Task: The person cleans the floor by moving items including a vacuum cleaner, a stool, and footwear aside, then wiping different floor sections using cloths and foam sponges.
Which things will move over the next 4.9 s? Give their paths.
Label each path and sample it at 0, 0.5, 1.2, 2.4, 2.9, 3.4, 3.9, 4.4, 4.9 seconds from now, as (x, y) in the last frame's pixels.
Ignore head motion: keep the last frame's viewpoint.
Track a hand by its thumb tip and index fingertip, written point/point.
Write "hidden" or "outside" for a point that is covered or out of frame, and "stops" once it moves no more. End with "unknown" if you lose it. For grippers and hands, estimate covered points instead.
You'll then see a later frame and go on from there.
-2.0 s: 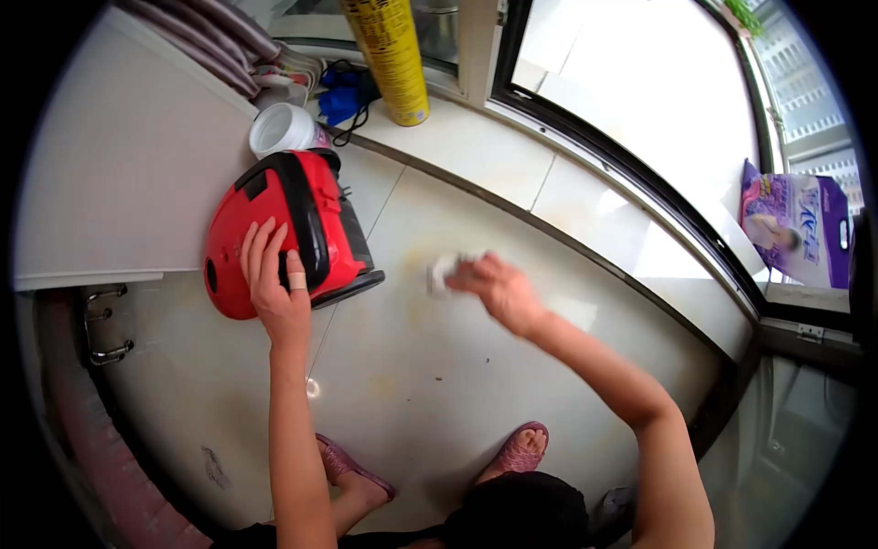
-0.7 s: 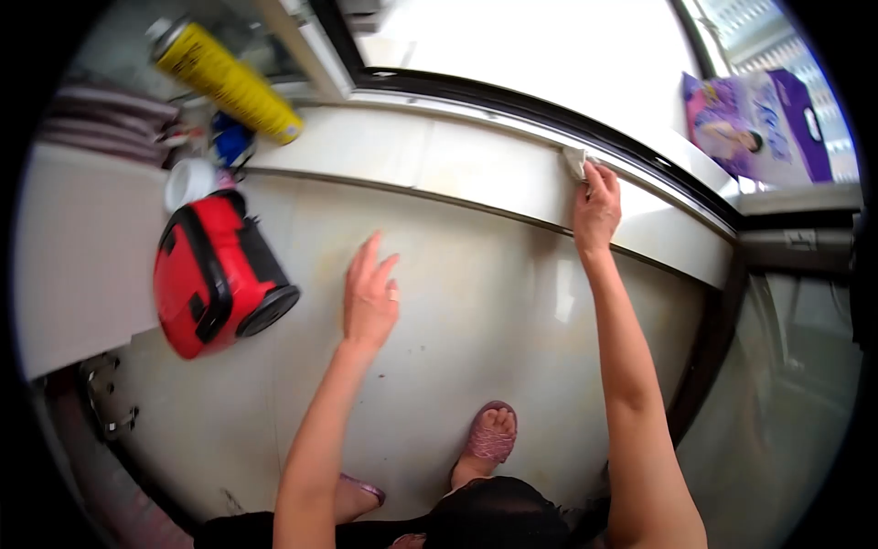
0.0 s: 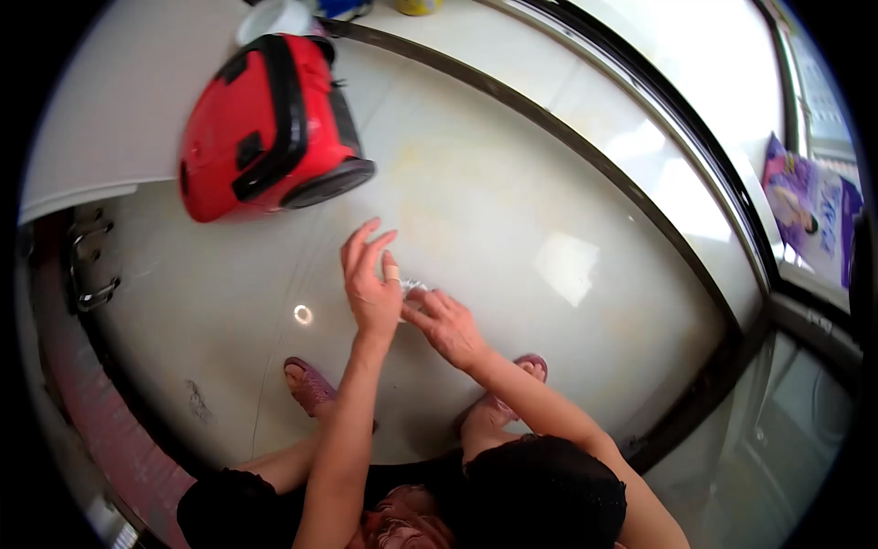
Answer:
small white wiping cloth: (414, 290) (455, 302) (354, 68) (496, 271) (374, 323) (248, 344) (282, 300) (428, 445) (209, 367)
left hand: (384, 257)/(391, 235) (439, 251)/(452, 235) (265, 191)/(236, 160) (350, 414)/(360, 402) (371, 437)/(382, 429) (375, 444)/(388, 433) (379, 434)/(384, 432) (282, 402)/(281, 402) (258, 408)/(253, 405)
right hand: (425, 323)/(398, 302) (468, 329)/(449, 305) (374, 72)/(357, 69) (496, 298)/(498, 274) (380, 340)/(374, 320) (267, 363)/(247, 343) (294, 319)/(284, 306) (440, 444)/(425, 446) (223, 364)/(211, 371)

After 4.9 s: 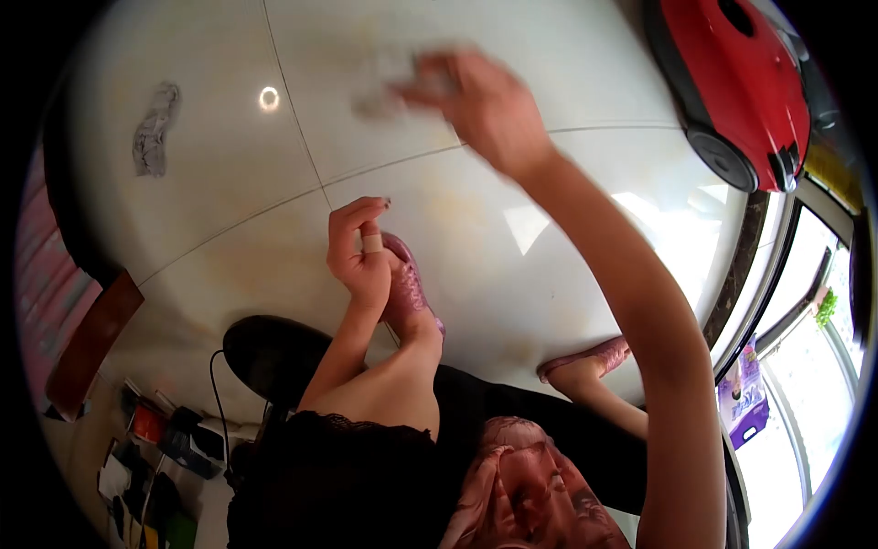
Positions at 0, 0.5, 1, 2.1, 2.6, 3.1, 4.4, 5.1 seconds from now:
small white wiping cloth: (394, 82) (448, 166) (391, 249) (267, 191) (444, 113) outside (264, 214) (198, 80)
left hand: (368, 215)/(377, 209) (343, 194)/(348, 187) (263, 169)/(259, 155) (277, 234)/(266, 222) (297, 222)/(288, 205) (301, 197)/(299, 179) (292, 204)/(285, 196) (206, 97)/(191, 99)
right hand: (442, 108)/(395, 93) (490, 160)/(451, 169) (428, 250)/(396, 257) (273, 147)/(253, 171) (476, 98)/(444, 125) outside (303, 203)/(256, 207) (425, 97)/(408, 102)

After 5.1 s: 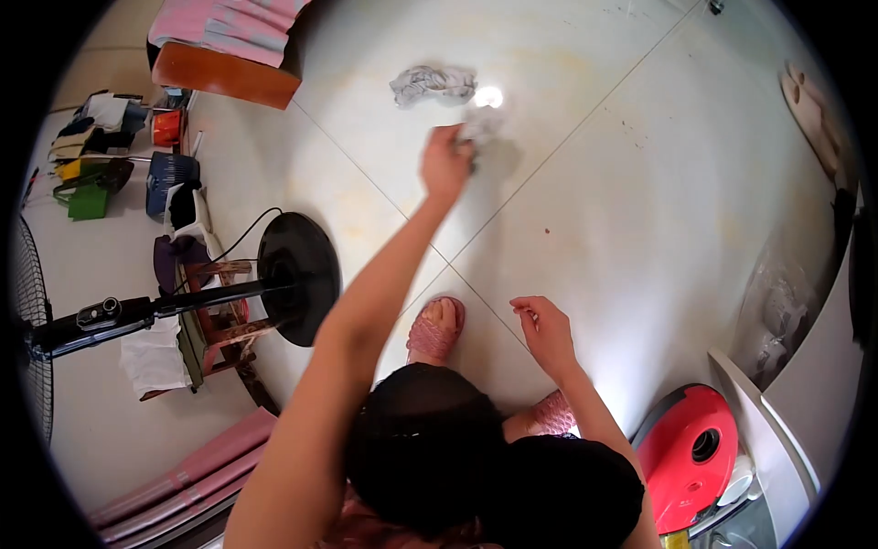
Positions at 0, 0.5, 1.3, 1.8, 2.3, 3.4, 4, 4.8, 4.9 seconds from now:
small white wiping cloth: (477, 133) (566, 241) (647, 259) (624, 182) (671, 189) (545, 75) (548, 82) (584, 53) (598, 79)
larger crumpled grey rag: (434, 85) (434, 85) (434, 85) (434, 85) (434, 85) (434, 85) (419, 42) (436, 22) (436, 22)
left hand: (467, 151)/(462, 134) (546, 228)/(569, 229) (634, 255)/(669, 271) (608, 161)/(639, 175) (656, 157)/(671, 160) (495, 71)/(502, 40) (396, 34)/(409, 22) outside outside
right hand: (525, 312)/(518, 304) (552, 329)/(546, 321) (590, 359)/(586, 350) (660, 306)/(655, 295) (628, 292)/(620, 281) (534, 54)/(522, 34) (556, 58)/(530, 38) (604, 42)/(587, 18) (618, 54)/(596, 30)

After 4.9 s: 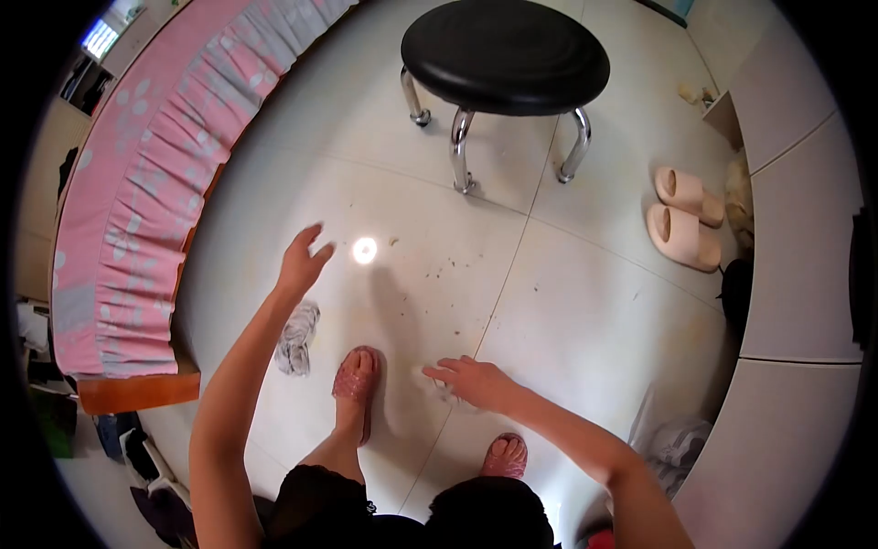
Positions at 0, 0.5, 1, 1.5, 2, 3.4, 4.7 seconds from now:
larger crumpled grey rag: (296, 338) (296, 338) (296, 338) (296, 338) (296, 338) (359, 289) (365, 293)
black round stool with chrome legs: (505, 59) (500, 59) (415, 63) (179, 246) (156, 337) (162, 364) (162, 364)
left hand: (331, 246)/(318, 225) (444, 50)/(449, 65) (322, 104)/(353, 101) (147, 309)/(158, 299) (152, 425)/(158, 412) (322, 313)/(321, 286) (263, 254)/(262, 260)
right hand: (456, 393)/(431, 373) (606, 82)/(611, 102) (436, 37)/(460, 41) (183, 183)/(199, 188) (153, 313)/(180, 320) (429, 401)/(404, 389) (369, 337)/(356, 332)

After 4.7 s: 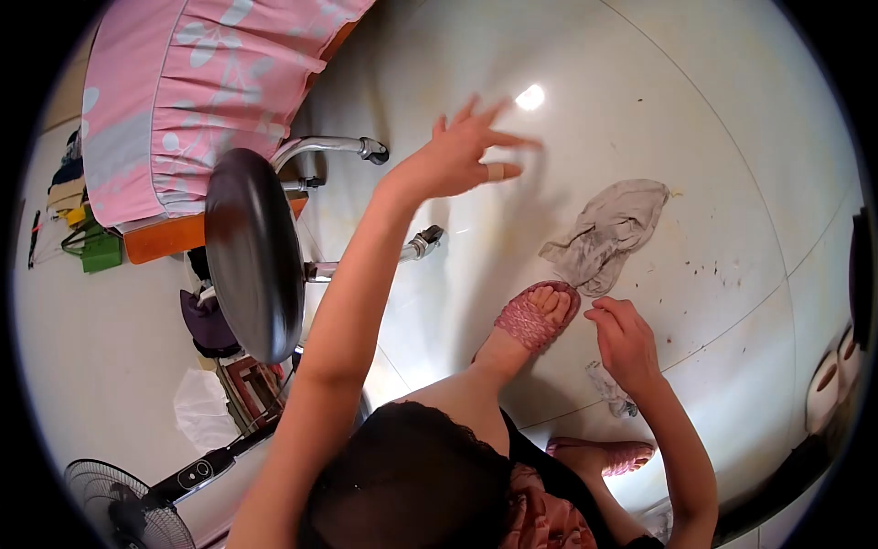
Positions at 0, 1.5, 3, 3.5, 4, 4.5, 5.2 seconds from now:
larger crumpled grey rag: (608, 235) (608, 235) (498, 235) (454, 214) (568, 146) (546, 118) (432, 279)
black round stool with chrome legs: (255, 255) (266, 251) (264, 250) (268, 241) (264, 246) (255, 266) (255, 266)
left hand: (513, 127)/(499, 129) (427, 248)/(409, 233) (423, 254)/(409, 240) (424, 249)/(410, 234) (419, 259)/(406, 244) (456, 285)/(467, 276) (444, 287)/(430, 254)
right hand: (604, 327)/(594, 314) (442, 224)/(442, 224) (501, 236)/(471, 208) (444, 232)/(417, 207) (556, 151)/(556, 127) (523, 111)/(540, 88) (610, 395)/(601, 370)

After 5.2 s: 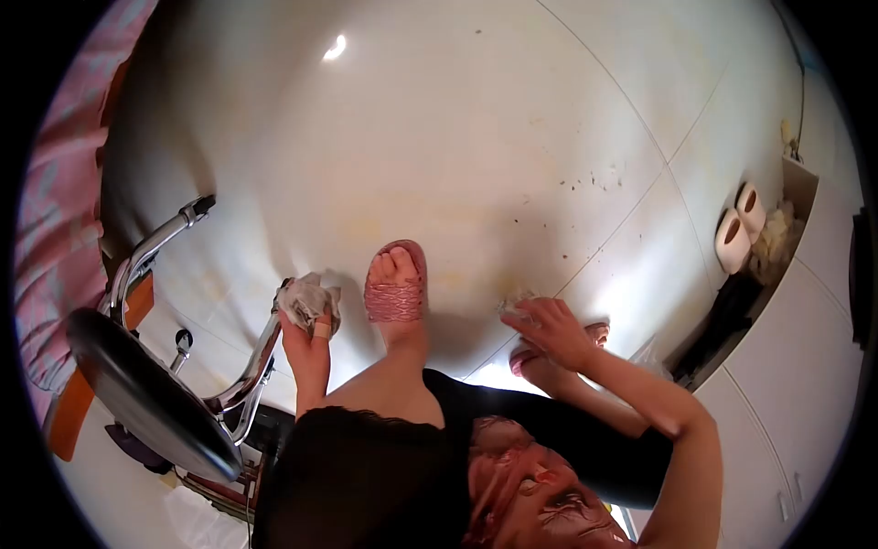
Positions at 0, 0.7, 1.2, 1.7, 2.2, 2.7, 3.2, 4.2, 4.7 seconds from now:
small white wiping cloth: (519, 307) (525, 163) (539, 111) (523, 107) (307, 234) (329, 121) (227, 218) (565, 26) (535, 329)
larger crumpled grey rag: (309, 302) (329, 317) stops
left hand: (327, 310)/(296, 282) (347, 305)/(324, 271) (370, 275)/(365, 245) (390, 245)/(391, 217) (312, 234)/(283, 214) (349, 135)/(325, 110) (236, 230)/(211, 216) (534, 28)/(544, 3) (526, 328)/(535, 327)
right hand: (533, 331)/(513, 313) (536, 179)/(521, 159) (547, 129)/(533, 104) (542, 113)/(534, 78) (348, 259)/(320, 216) (539, 221)/(521, 206) (558, 239)/(543, 234) (537, 227)/(523, 215) (596, 322)/(590, 315)

